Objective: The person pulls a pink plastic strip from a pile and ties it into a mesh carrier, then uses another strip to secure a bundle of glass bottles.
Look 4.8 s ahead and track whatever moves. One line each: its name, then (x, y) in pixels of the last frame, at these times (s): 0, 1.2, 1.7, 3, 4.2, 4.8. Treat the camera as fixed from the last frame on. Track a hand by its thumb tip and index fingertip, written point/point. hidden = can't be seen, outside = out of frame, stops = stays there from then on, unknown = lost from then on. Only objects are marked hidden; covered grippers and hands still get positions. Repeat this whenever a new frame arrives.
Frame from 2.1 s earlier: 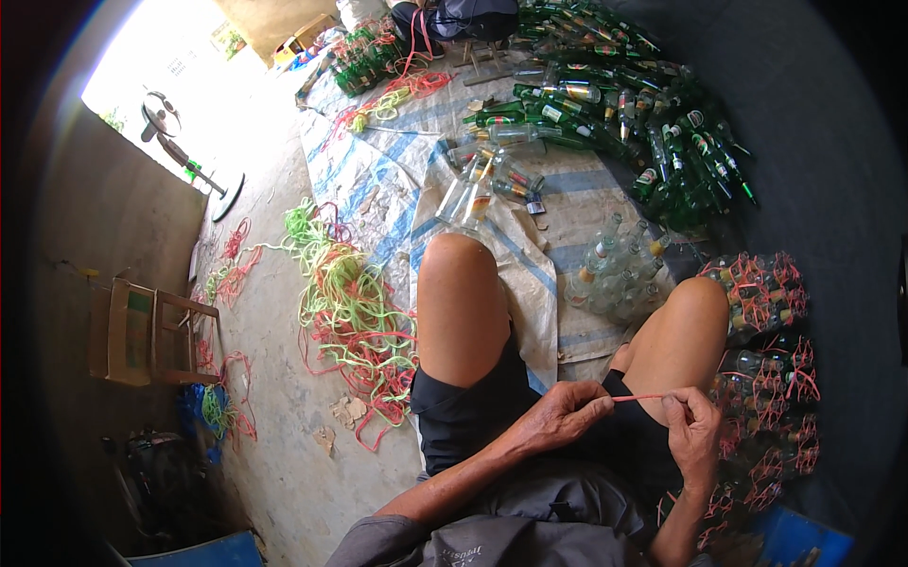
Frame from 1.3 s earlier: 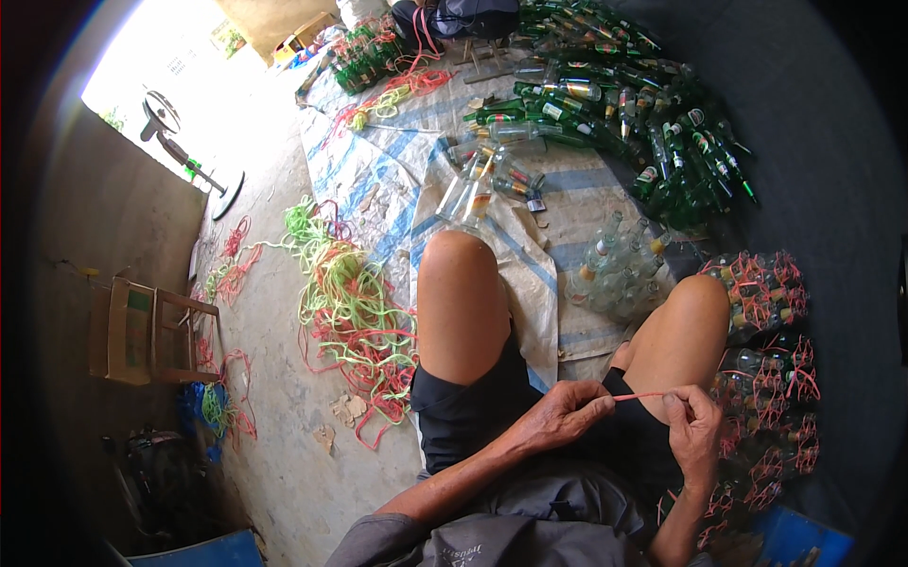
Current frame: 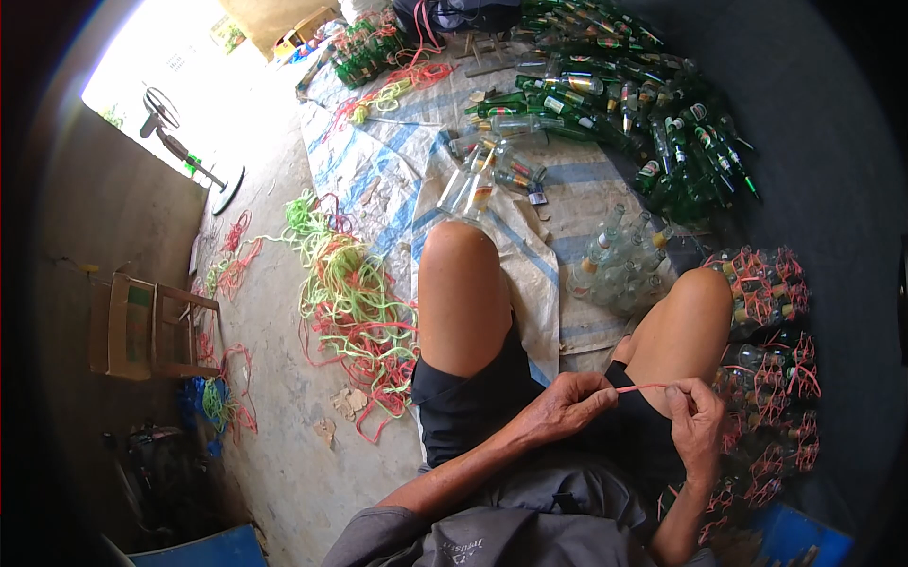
short pink plastic strip: (643, 387) (640, 390) (640, 389) (642, 387) (669, 391) (686, 387)
left hand: (616, 394)/(609, 410) (611, 394)/(606, 408) (612, 394)/(607, 409) (614, 390)/(608, 406) (652, 385)/(637, 393) (681, 373)/(664, 381)
right hand: (676, 389)/(676, 393) (673, 391)/(674, 395) (673, 391)/(673, 395) (675, 390)/(674, 395) (694, 403)/(691, 407) (698, 404)/(694, 406)

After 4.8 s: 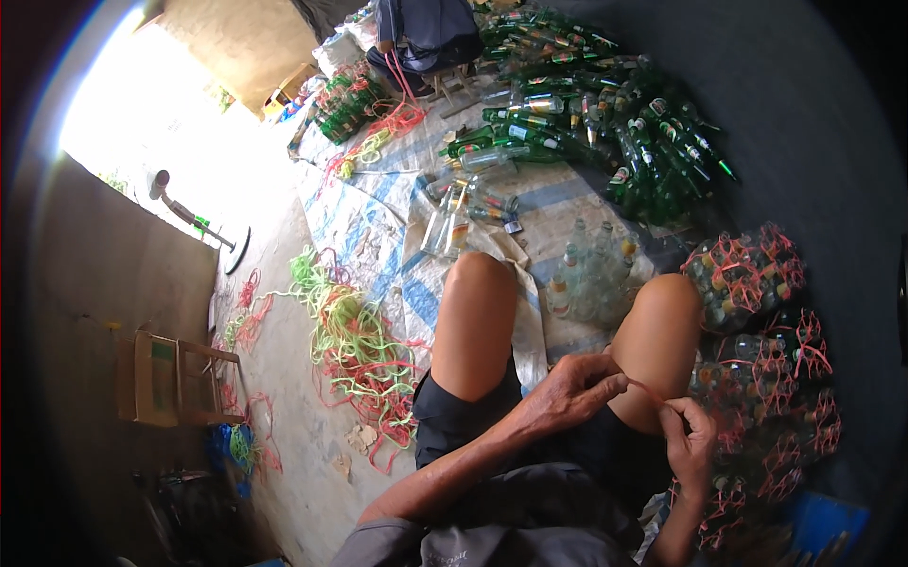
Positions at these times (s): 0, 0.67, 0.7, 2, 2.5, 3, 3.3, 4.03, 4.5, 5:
short pink plastic strip: (647, 391) (652, 348) (652, 345) (674, 331) (670, 330) (671, 324) stops
left hand: (629, 379)/(621, 388) (627, 317)/(619, 326) (625, 313)/(617, 322) (661, 296)/(653, 295) (655, 292)/(649, 292) (649, 288)/(644, 289) unknown
right hand: (667, 407)/(666, 409) (673, 386)/(672, 392) (674, 384)/(673, 390) (684, 360)/(682, 362) stops

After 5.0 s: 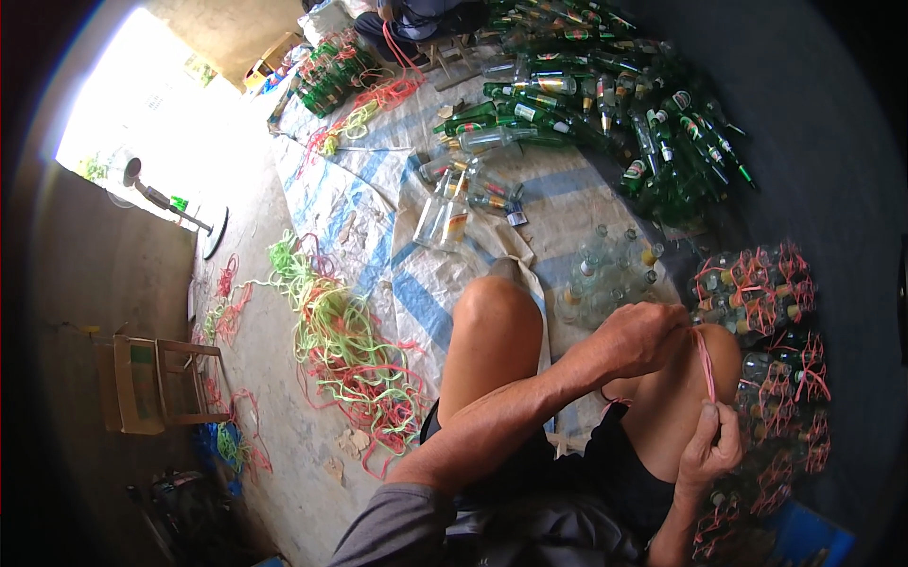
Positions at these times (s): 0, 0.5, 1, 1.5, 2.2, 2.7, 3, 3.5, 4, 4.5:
short pink plastic strip: (707, 367) (705, 363) (703, 361) (704, 361) (703, 362) (703, 360) (704, 359) (707, 355) stops
right hand: (714, 408)/(710, 404) (715, 405)/(711, 401) (715, 404)/(714, 400) (716, 405)/(714, 400) (716, 405)/(711, 401) (718, 404)/(714, 402) (722, 402)/(715, 401) (731, 400)/(719, 403) (732, 393)/(721, 398) (732, 390)/(720, 396)

